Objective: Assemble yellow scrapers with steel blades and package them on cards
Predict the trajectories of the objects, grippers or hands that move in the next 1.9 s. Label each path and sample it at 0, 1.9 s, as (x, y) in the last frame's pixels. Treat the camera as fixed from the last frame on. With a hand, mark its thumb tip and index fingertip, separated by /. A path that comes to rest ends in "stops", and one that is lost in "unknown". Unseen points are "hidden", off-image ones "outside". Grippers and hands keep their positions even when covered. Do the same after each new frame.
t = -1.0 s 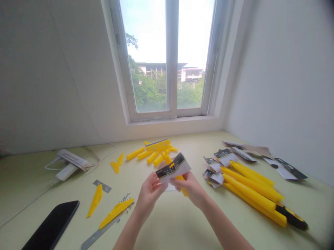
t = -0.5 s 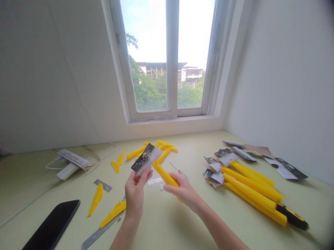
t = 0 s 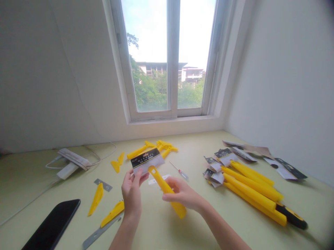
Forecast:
assembled yellow scraper: (163, 185) (253, 179)
black and white packaging card: (147, 162) (224, 154)
black smartphone: (54, 224) (49, 231)
left hand: (142, 171)/(136, 168) (67, 219)/(46, 216)
right hand: (165, 197)/(164, 190) (218, 154)/(216, 152)

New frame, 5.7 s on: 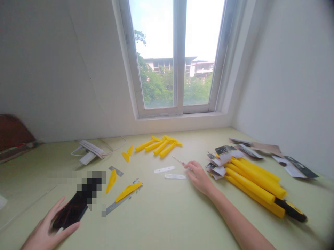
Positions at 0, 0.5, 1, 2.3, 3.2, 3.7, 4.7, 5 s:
yellow T-shaped scraper handle: (169, 149) (169, 149) (169, 149) hidden (165, 187) (166, 185) (171, 193) (174, 195)
steel blade with holes: (175, 176) (175, 176) (175, 176) (175, 176) (175, 175) (175, 174) (185, 166) (182, 167)
right hand: (190, 172)/(184, 170) (190, 172)/(184, 170) (190, 172)/(184, 169) (189, 169)/(184, 166) (173, 170)/(171, 178) (175, 178)/(174, 179) (184, 161)/(182, 158) (182, 163)/(180, 160)

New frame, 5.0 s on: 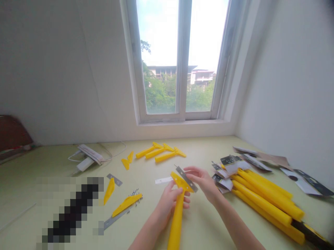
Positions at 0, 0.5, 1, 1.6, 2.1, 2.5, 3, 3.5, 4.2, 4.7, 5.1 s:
yellow T-shaped scraper handle: (178, 211) (178, 215) (173, 215) (179, 210) (178, 210) (178, 210) (174, 212) (176, 212) (174, 211) (179, 211) (177, 212)
steel blade with holes: (186, 178) (182, 183) (176, 180) (180, 169) (176, 172) (175, 176) (171, 176) (173, 177) (170, 175) (189, 161) (190, 161)
left hand: (183, 188)/(183, 181) (181, 183)/(184, 182) (173, 179)/(178, 181) (173, 176)/(176, 174) (172, 176)/(174, 172) (172, 175)/(175, 176) (165, 176)/(170, 176) (167, 176)/(172, 176) (163, 174)/(167, 174) (178, 179)/(172, 173) (169, 176)/(171, 179)
right hand: (187, 174)/(183, 170) (183, 178)/(180, 177) (179, 183)/(179, 187) (185, 172)/(182, 172) (184, 172)/(180, 173) (182, 175)/(179, 177) (180, 177)/(178, 183) (181, 178)/(186, 184) (183, 175)/(179, 179) (194, 168)/(192, 161) (197, 167)/(193, 160)

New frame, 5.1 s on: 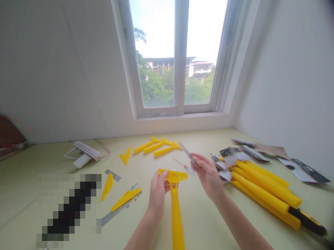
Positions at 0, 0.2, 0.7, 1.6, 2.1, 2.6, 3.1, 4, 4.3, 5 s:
yellow T-shaped scraper handle: (176, 206) (174, 206) (179, 212) (179, 214) (179, 213) (169, 210) (171, 210) (172, 208) (174, 216) (174, 216)
steel blade with holes: (189, 155) (190, 156) (189, 172) (182, 182) (182, 183) (175, 173) (174, 173) (193, 168) (192, 176) (191, 182)
left hand: (167, 170)/(170, 173) (165, 170)/(169, 174) (175, 175)/(178, 178) (178, 177)/(181, 175) (177, 178)/(180, 176) (168, 170)/(170, 171) (169, 171)/(175, 169) (174, 174)/(173, 169) (188, 186)/(186, 178) (186, 182)/(187, 177)
right hand: (196, 160)/(192, 154) (199, 160)/(192, 154) (188, 166)/(183, 164) (179, 179)/(177, 178) (178, 179)/(178, 179) (181, 178)/(180, 181) (181, 178)/(184, 181) (191, 163)/(190, 159) (188, 166)/(188, 171) (182, 172)/(177, 169)

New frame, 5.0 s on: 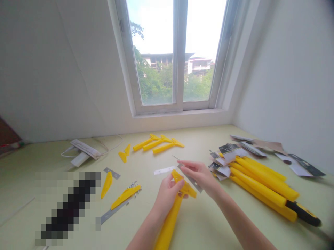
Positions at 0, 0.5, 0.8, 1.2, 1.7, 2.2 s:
yellow T-shaped scraper handle: (174, 212) (174, 211) (169, 207) (169, 204) (179, 204) (185, 204)
steel blade with holes: (190, 178) (183, 179) (174, 172) (173, 168) stops
left hand: (186, 179)/(186, 174) (186, 177)/(186, 172) (177, 171)/(176, 168) (172, 168)/(172, 166) (167, 166)/(170, 167) (166, 166)/(169, 167)
right hand: (181, 168)/(177, 165) (178, 171)/(172, 177) (180, 172)/(176, 171) (181, 172)/(176, 173) (182, 170)/(182, 171) (183, 167)/(183, 169)

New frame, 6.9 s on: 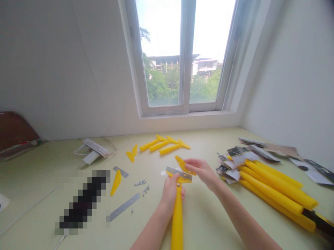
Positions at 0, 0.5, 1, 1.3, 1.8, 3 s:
yellow plastic clamp plate: (184, 165) (181, 174) stops
right hand: (185, 166)/(183, 163) (183, 171)/(181, 173) (180, 169)/(177, 172) (180, 169)/(177, 172) (180, 170)/(176, 170) (180, 172)/(176, 170)

